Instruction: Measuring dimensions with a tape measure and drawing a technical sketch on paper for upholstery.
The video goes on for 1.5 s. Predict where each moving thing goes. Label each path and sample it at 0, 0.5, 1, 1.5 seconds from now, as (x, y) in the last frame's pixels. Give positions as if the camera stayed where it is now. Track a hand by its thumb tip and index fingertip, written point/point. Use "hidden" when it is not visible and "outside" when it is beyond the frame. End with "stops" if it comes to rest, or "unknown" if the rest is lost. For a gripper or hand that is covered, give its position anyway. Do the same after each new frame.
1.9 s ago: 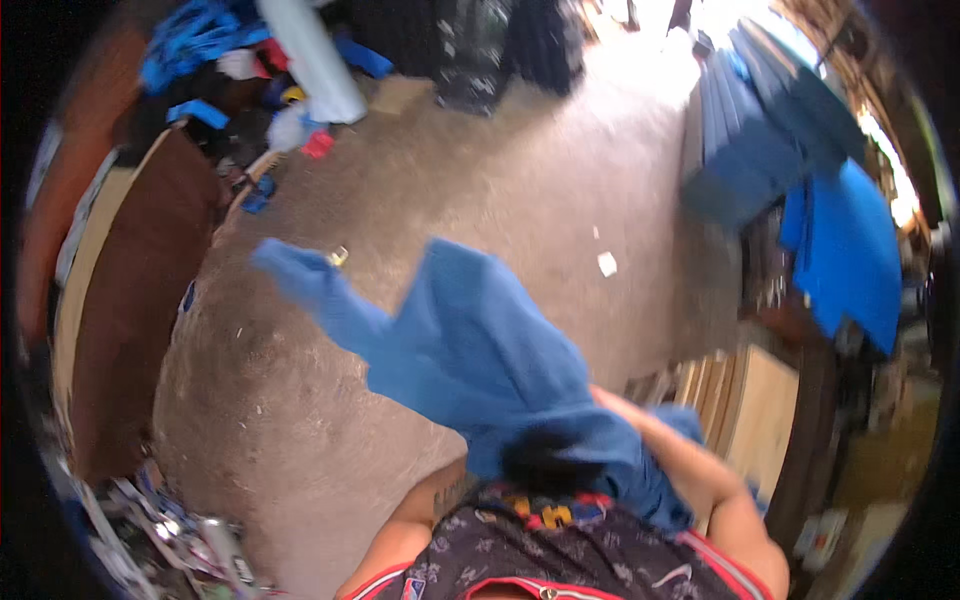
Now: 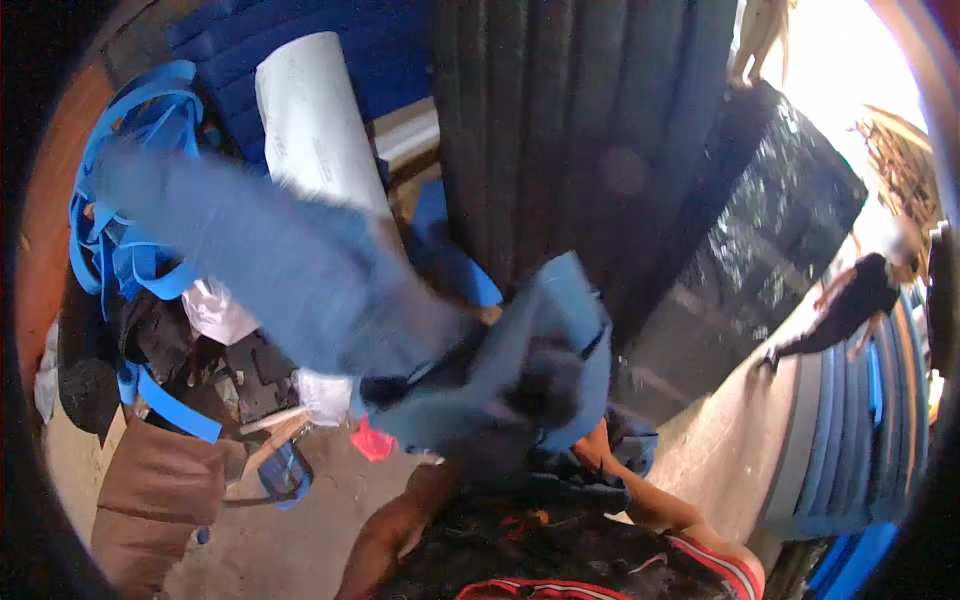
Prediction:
bundle of blue fabric: (480, 360) (486, 217) (463, 233) (463, 233)
left hand: (500, 399)/(486, 395) (449, 200)/(441, 215) (418, 380)/(413, 389) (504, 511)/(498, 518)
right hand: (558, 431)/(567, 404) (511, 240)/(514, 234) (456, 212)/(470, 209) (475, 335)/(471, 337)

